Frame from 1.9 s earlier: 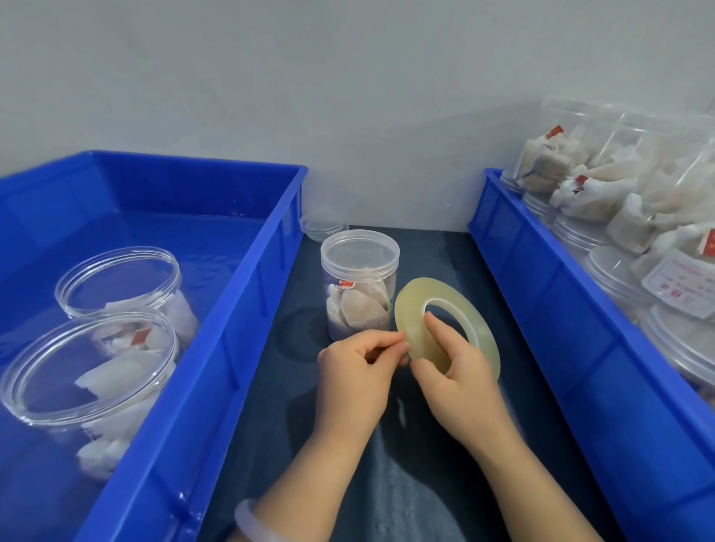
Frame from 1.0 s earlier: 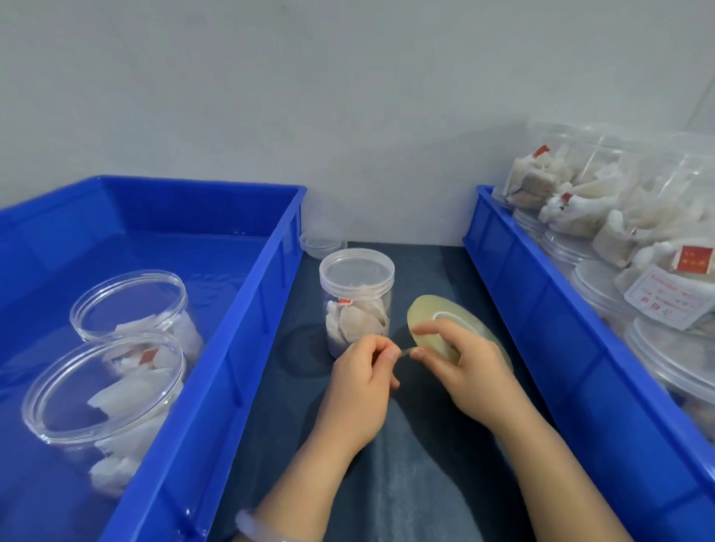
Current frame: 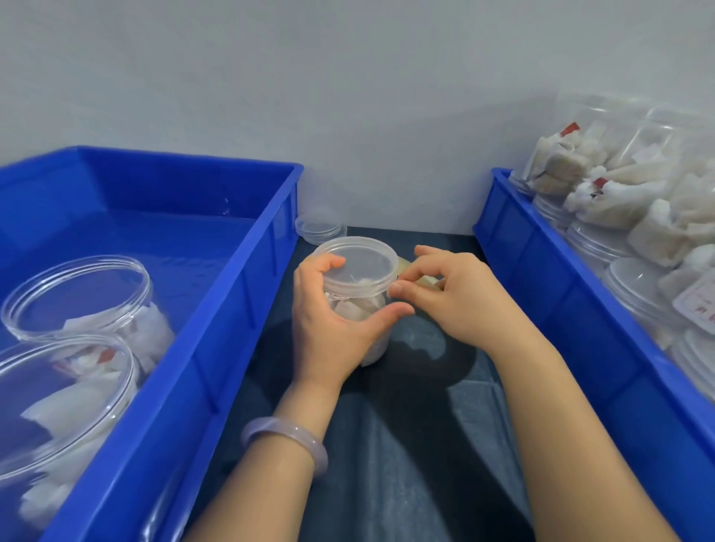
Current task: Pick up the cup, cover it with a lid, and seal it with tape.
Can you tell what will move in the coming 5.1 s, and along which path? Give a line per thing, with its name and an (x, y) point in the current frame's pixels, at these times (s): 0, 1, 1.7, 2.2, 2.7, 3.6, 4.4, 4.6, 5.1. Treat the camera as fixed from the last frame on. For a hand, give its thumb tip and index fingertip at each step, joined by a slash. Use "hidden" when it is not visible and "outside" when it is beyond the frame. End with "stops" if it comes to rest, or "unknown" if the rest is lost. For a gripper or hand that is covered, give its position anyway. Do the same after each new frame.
clear plastic jar of tea bags: (360, 302) (367, 327) (371, 329) (360, 318) (356, 326) (356, 318) (364, 339) (358, 332) (372, 331)
roll of clear tape: (425, 280) (504, 318) (487, 334) (451, 332) (469, 317) (446, 332) (476, 332) (466, 324) (477, 348)
left hand: (412, 306)/(344, 259) (360, 263)/(361, 246) (402, 284)/(370, 224) (391, 284)/(348, 224) (380, 298)/(351, 232) (406, 286)/(349, 220) (383, 302)/(368, 250) (399, 299)/(352, 234) (388, 305)/(375, 244)
right hand: (385, 289)/(386, 293) (424, 266)/(410, 253) (409, 275)/(395, 255) (375, 283)/(379, 240) (395, 308)/(392, 272) (379, 274)/(378, 267) (395, 293)/(386, 261) (382, 288)/(384, 260) (401, 324)/(390, 263)

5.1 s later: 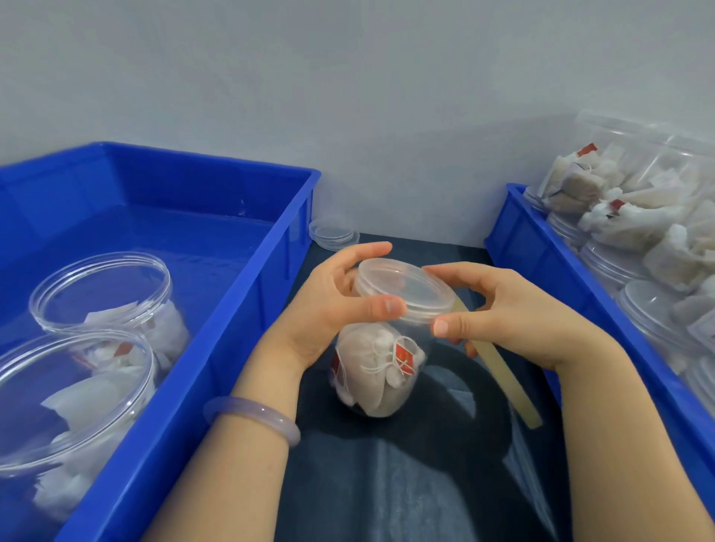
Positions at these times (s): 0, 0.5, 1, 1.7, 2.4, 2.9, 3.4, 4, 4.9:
clear plastic jar of tea bags: (387, 340) (365, 328) (364, 322) (375, 338) (382, 335) (375, 301) (370, 300) (371, 299) (370, 312)
roll of clear tape: (495, 363) (469, 359) (472, 348) (453, 360) (483, 344) (458, 392) (466, 392) stops
left hand: (406, 316)/(393, 255) (415, 328)/(381, 226) (403, 297)/(357, 220) (390, 340)/(380, 255) (395, 294)/(388, 262) (376, 196)/(356, 198) (354, 252)/(347, 237) (354, 257)/(346, 236) (344, 260)/(364, 240)
right hand: (420, 335)/(407, 274) (394, 349)/(386, 276) (398, 301)/(391, 275) (390, 346)/(378, 300) (410, 343)/(424, 322) (380, 348)/(409, 329) (395, 290)/(398, 277) (407, 277)/(403, 279) (396, 222)/(392, 251)

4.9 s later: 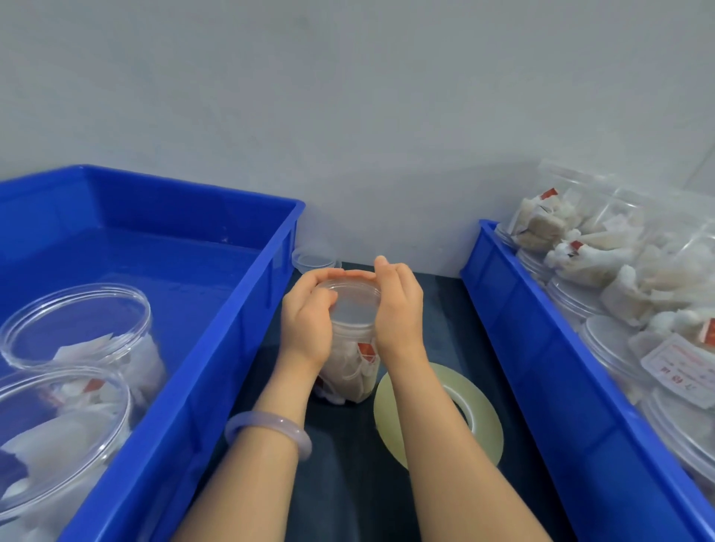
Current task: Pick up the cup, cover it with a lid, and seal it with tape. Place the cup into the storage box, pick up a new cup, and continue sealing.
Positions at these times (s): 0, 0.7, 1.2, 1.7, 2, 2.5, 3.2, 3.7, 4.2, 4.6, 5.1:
clear plastic jar of tea bags: (352, 343) (346, 348) (630, 174) outside outside outside hidden hidden hidden hidden hidden
clear plastic jar of tea bags: (92, 344) (92, 344) (92, 344) (92, 344) (92, 344) (92, 344) (92, 344) (94, 369) (124, 212) (362, 338) (356, 338)
left hand: (328, 292)/(347, 273) (325, 291)/(346, 284) (612, 44)/(703, 33) outside unknown
right hand: (378, 257)/(374, 285) (374, 293)/(360, 277) outside/(701, 14) outside unknown

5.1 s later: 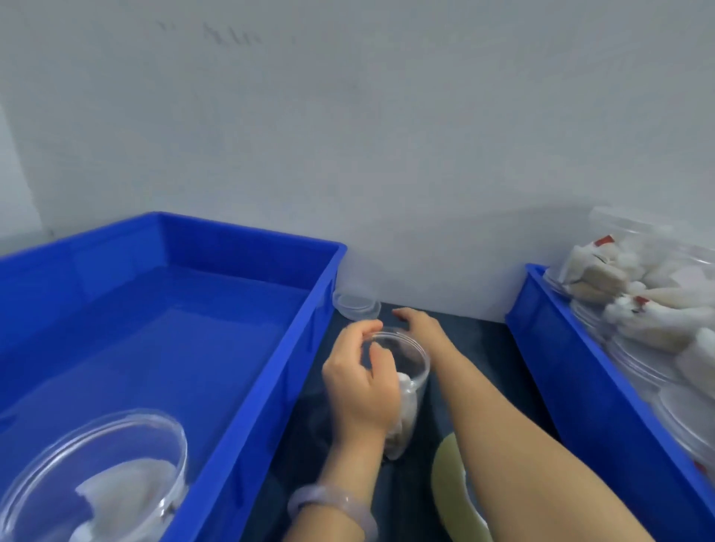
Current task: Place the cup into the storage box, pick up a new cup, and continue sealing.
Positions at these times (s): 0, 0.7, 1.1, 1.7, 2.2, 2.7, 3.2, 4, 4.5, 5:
roll of clear tape: (475, 494) (475, 494) (475, 494) (475, 494) (475, 494) (475, 494) (475, 494) (475, 494) (502, 484) (498, 490)
clear plastic jar of tea bags: (397, 391) (395, 384) (391, 400) (388, 407) (388, 405) (388, 409) (389, 405) (396, 396) stops
clear plastic lid: (356, 302) (370, 318) (396, 335) (382, 344) (378, 348) (379, 352) (382, 354) (401, 362) stops
clear plastic lid: (357, 311) (369, 325) hidden hidden hidden hidden hidden hidden hidden (436, 357)
left hand: (374, 343)/(387, 324) (370, 347)/(383, 331) (352, 334)/(364, 309) (332, 345)/(371, 347) (336, 346)/(372, 358) (333, 341)/(376, 358) (351, 366)/(348, 347) (337, 386)/(339, 388) (468, 514)/(443, 428) (427, 490)/(446, 483)
right hand: (391, 330)/(391, 309) (366, 337)/(365, 313) (403, 372)/(380, 312) (346, 363)/(364, 322) (353, 380)/(357, 340) (345, 364)/(339, 338) (349, 374)/(373, 325) (405, 425)/(457, 380) (465, 519)/(465, 484) (450, 509)/(453, 458)

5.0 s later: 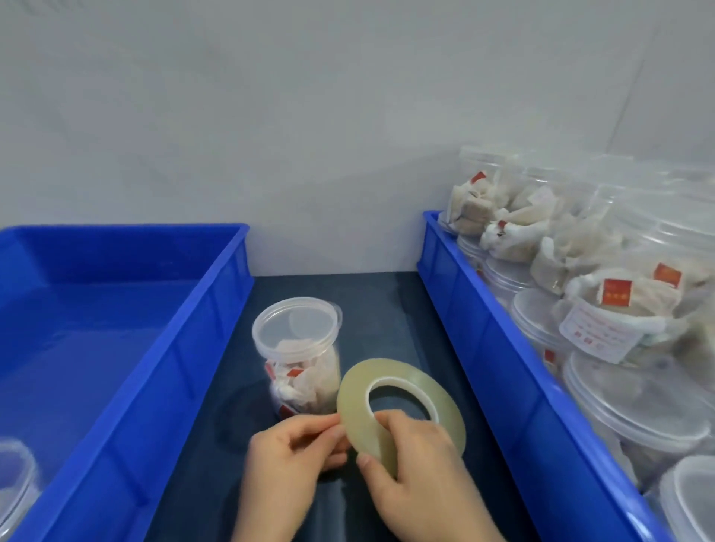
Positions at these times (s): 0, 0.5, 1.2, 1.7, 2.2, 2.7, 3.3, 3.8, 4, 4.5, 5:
roll of clear tape: (400, 415) (403, 410) (365, 383) (348, 381) (349, 339) (349, 344) (361, 358) (355, 350) (350, 350) (379, 377) (397, 385)
clear plastic jar of tea bags: (301, 361) (301, 361) (301, 361) (301, 361) (303, 358) (303, 358) (302, 361) (300, 361) (299, 360) (302, 376) (313, 383)
left hand: (339, 433)/(350, 422) (349, 437)/(345, 436) (323, 396)/(327, 406) (320, 385)/(322, 394) (311, 348)/(273, 311) (338, 357)/(276, 312) (337, 372)/(276, 311) (325, 361)/(274, 310) (309, 348)/(268, 307) (286, 338)/(275, 313) (308, 349)/(299, 314)
right hand: (354, 442)/(358, 399) (339, 441)/(358, 398) (344, 397)/(340, 397) (330, 380)/(330, 386) (326, 355)/(320, 362) (322, 347)/(320, 356) (320, 352)/(320, 357) (318, 349)/(326, 358) (309, 346)/(325, 359) (317, 342)/(322, 342) (310, 354)/(339, 315)

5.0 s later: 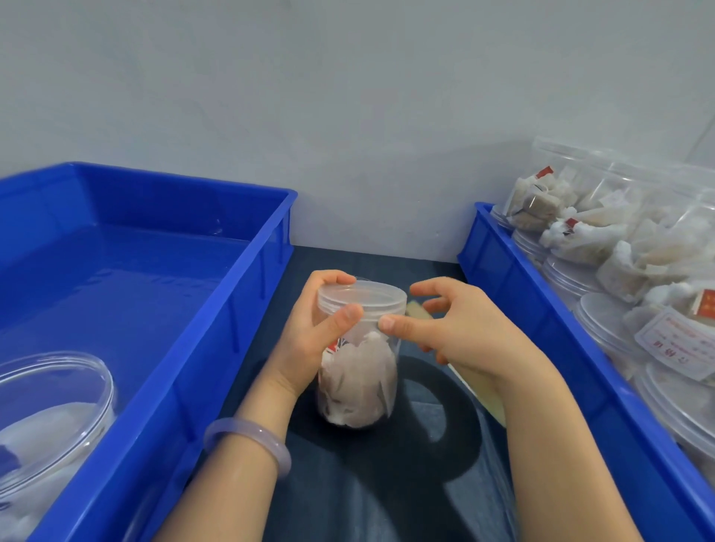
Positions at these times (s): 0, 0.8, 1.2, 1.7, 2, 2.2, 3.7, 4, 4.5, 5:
roll of clear tape: (463, 365) (468, 373) (465, 374) (461, 362) (458, 356) (458, 357) (454, 373) (452, 370) (440, 374) (452, 360)
clear plastic jar of tea bags: (360, 354) (353, 350) (349, 355) (348, 355) (347, 358) (350, 360) (351, 373) (341, 352) stops
clear plastic lid: (362, 297) (359, 295) (360, 299) (358, 297) (354, 298) (357, 298) (355, 310) (353, 298) (352, 296) (347, 296)
left hand: (376, 316)/(356, 283) (385, 321)/(353, 259) (380, 330)/(357, 263) (370, 328)/(354, 264) (363, 324)/(352, 266) (368, 326)/(355, 270) (370, 340)/(361, 286) (391, 348)/(351, 250) (388, 335)/(350, 249) (379, 332)/(343, 250)
right hand: (373, 322)/(394, 290) (390, 326)/(381, 293) (379, 327)/(395, 277) (385, 318)/(383, 294) (397, 332)/(384, 289) (380, 319)/(385, 289) (388, 342)/(374, 300) (373, 324)/(378, 303) (380, 355)/(375, 298) (383, 331)/(383, 301)

